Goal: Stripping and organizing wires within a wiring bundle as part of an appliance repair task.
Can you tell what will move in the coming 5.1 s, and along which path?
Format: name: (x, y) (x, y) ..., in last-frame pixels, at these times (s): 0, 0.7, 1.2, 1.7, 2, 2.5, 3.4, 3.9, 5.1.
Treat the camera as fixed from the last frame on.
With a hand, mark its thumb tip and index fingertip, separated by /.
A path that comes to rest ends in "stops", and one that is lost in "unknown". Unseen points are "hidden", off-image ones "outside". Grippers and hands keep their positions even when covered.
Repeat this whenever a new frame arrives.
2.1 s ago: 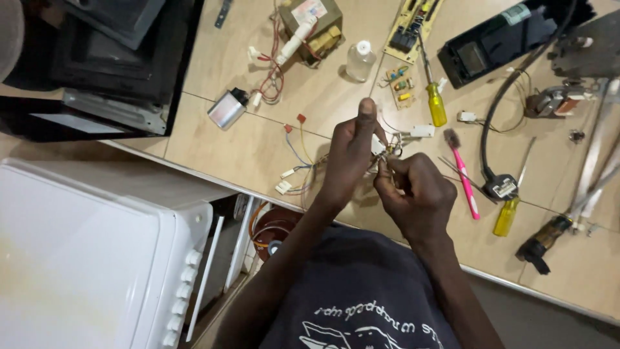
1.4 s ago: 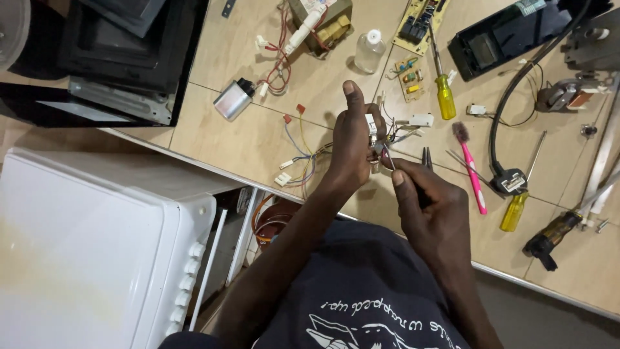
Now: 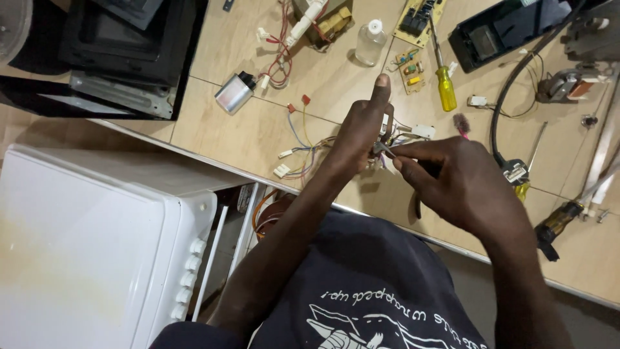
multicolored wire bundle: (380, 150) (383, 148) (382, 151) (382, 151) (383, 152) (381, 154) (380, 142) (375, 136) (360, 126)
white microswitch: (385, 122) (378, 114) (382, 115) (382, 115) (382, 114) (385, 120) (373, 111) (362, 119) (338, 106)
thin metal pick tool: (390, 154) (390, 146) (389, 142) (392, 138) (391, 137) (392, 142) (395, 141) (373, 151) (351, 146)
left hand: (382, 74)/(390, 126) (389, 78)/(384, 116) (395, 81)/(395, 115) (397, 80)/(398, 114) (396, 78)/(394, 112) (400, 79)/(389, 126) (362, 72)/(381, 109) (337, 79)/(367, 120) (308, 60)/(344, 108)
right hand: (401, 161)/(391, 152) (397, 157)/(384, 146) (397, 148)/(383, 158) (406, 144)/(397, 163) (404, 143)/(385, 147) (403, 149)/(390, 156) (402, 152)/(391, 130) (376, 163)/(368, 143) (356, 158)/(353, 138)

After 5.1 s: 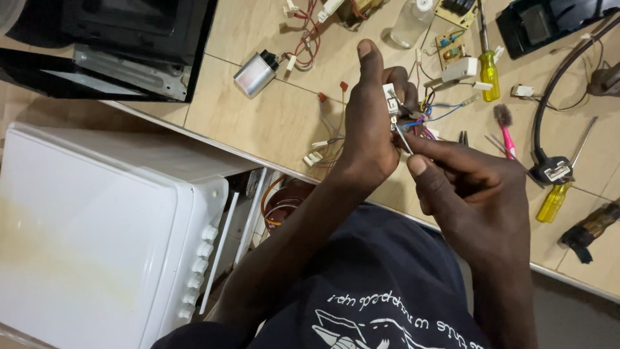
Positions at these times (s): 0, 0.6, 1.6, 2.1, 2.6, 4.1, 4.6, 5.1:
multicolored wire bundle: (415, 121) (416, 129) (437, 128) (429, 119) (432, 119) (419, 104) (423, 97) (426, 100)
white microswitch: (390, 98) (394, 106) (412, 108) (398, 99) (409, 108) (395, 99) (400, 94) (405, 98)
thin metal pick tool: (406, 144) (407, 155) (418, 147) (416, 143) (421, 145) (418, 125) (420, 120) (442, 164)
left hand: (360, 42)/(397, 101) (366, 43)/(405, 113) (413, 63)/(418, 113) (389, 66)/(404, 105) (373, 63)/(419, 116) (380, 90)/(406, 99) (383, 73)/(411, 92) (383, 71)/(411, 98)
right hand: (412, 160)/(407, 136) (411, 172)/(406, 147) (423, 161)/(417, 165) (422, 162)/(413, 160) (425, 163)/(418, 169) (422, 138)/(411, 138) (421, 129)/(411, 125) (432, 131)/(420, 135)

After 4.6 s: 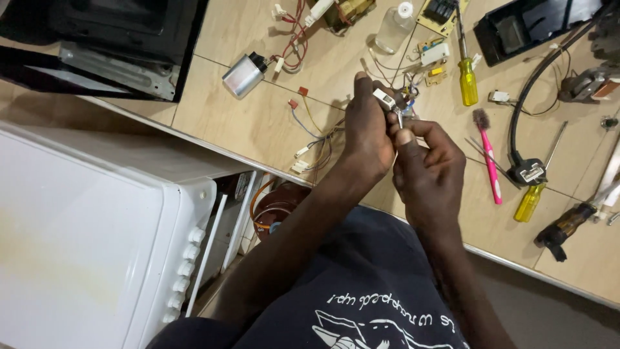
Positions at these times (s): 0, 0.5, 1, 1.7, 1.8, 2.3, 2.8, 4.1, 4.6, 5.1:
multicolored wire bundle: (405, 101) (407, 103) (399, 109) (380, 130) (391, 134) (414, 124) (421, 125) (412, 127) (398, 127) (414, 127)
white microswitch: (384, 98) (388, 101) (379, 100) (379, 97) (379, 97) (379, 95) (385, 106) (384, 114) (375, 107) (367, 102)
thin metal pick tool: (400, 121) (419, 163) (416, 127) (452, 120) (456, 120) (475, 116) (486, 112) (487, 167) (474, 164) (482, 164)
left hand: (368, 78)/(394, 96) (368, 76)/(393, 101) (366, 78)/(383, 102) (332, 61)/(336, 70) (310, 29)/(325, 74) (362, 50)/(394, 97) (386, 98)/(400, 98) (397, 110)/(405, 94) (364, 112)/(366, 106) (460, 146)/(427, 107)
right hand: (401, 130)/(392, 125) (412, 132)/(400, 135) (408, 136)/(416, 112) (414, 150)/(423, 162) (442, 125)/(450, 135) (471, 123)/(475, 121) (476, 126)/(480, 119) (479, 171)/(467, 161) (460, 177)/(464, 170) (465, 173)/(467, 170)

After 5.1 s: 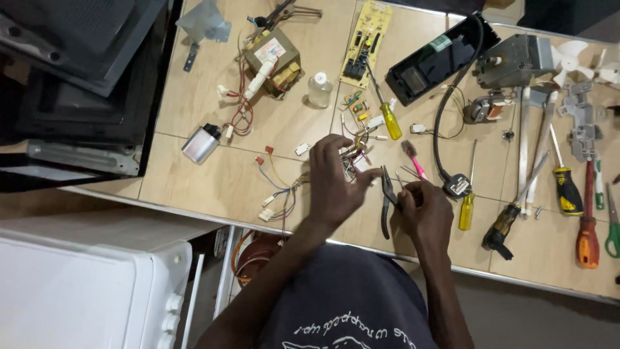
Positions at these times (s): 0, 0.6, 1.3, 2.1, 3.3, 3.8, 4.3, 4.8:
multicolored wire bundle: (344, 163) (340, 157) (317, 160) (320, 178) (324, 194) (318, 194) (316, 190) (318, 183)
thin metal pick tool: (401, 184) (416, 192) (403, 184) stops
black needle-nose pliers: (388, 197) (388, 197) (388, 197) (387, 199) (385, 181) (378, 182) (377, 188) (376, 190)
left hand: (383, 172)/(351, 145) (360, 146)/(350, 141) (309, 137)/(320, 121) (326, 150)/(330, 144) (336, 158)/(347, 166) (337, 157)/(342, 164) (339, 155)/(345, 160) (349, 161)/(349, 152)
right hand: (404, 192)/(406, 190) (420, 196)/(418, 190) (462, 188)/(457, 182) (390, 219)/(400, 208) (387, 199)/(377, 191) (381, 201)/(381, 194) (382, 209)/(387, 208) (379, 211)/(387, 216)

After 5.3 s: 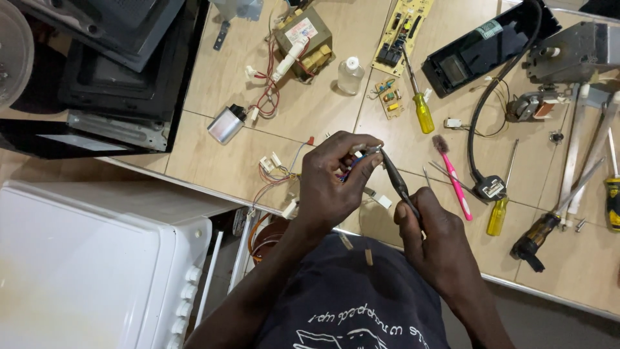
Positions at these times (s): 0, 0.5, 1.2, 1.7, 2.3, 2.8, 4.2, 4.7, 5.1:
multicolored wire bundle: (346, 174) (355, 178) (362, 180) (355, 177) (350, 185) (349, 184) (352, 189) (345, 193) (350, 186)
black needle-nose pliers: (401, 189) (448, 183) (441, 141) (449, 159) (392, 218) (383, 216) (371, 218) (376, 221) (398, 215)
left hand: (378, 154)/(380, 145) (370, 151)/(386, 147) (384, 176)/(387, 162) (368, 159)/(367, 154) (374, 170)/(382, 167) (373, 169)/(380, 169) (369, 168)/(381, 168) (367, 175)/(372, 185) (363, 159)/(380, 150)
right hand: (401, 209)/(410, 221) (423, 203)/(429, 211) (396, 174)/(431, 186) (458, 181)/(444, 157) (419, 240)/(408, 269) (412, 238)/(407, 261) (403, 240)/(379, 249) (409, 243)/(393, 256) (432, 224)/(408, 238)

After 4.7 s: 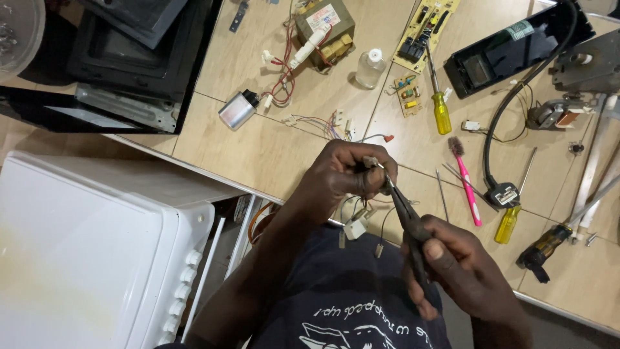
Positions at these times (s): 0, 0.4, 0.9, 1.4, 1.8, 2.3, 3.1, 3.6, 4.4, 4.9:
multicolored wire bundle: (362, 189) (368, 182) (364, 172) (359, 175) (356, 169) (340, 165) (317, 158) stops
white microswitch: hidden hidden hidden hidden hidden hidden hidden (378, 121) (523, 192) (569, 209)
black needle-nose pliers: (412, 225) (434, 217) (452, 190) (412, 192) (410, 188) (410, 189) (415, 202) stops
left hand: (389, 173)/(393, 183) (386, 156)/(402, 147) (370, 138)/(382, 134) (350, 153)/(360, 145) (345, 160)/(352, 154) (293, 150)/(307, 150) (261, 145)/(274, 143) (263, 130)/(277, 95) (498, 203)/(493, 183) (507, 211)/(555, 196)
right hand: (426, 246)/(407, 257) (449, 228)/(421, 240) (458, 204)/(432, 198) (412, 197)/(415, 216) (405, 198)/(420, 204) (405, 199)/(424, 197) (357, 114)/(354, 109) (399, 139)/(402, 136) (491, 205)/(506, 198) (517, 213)/(521, 198)

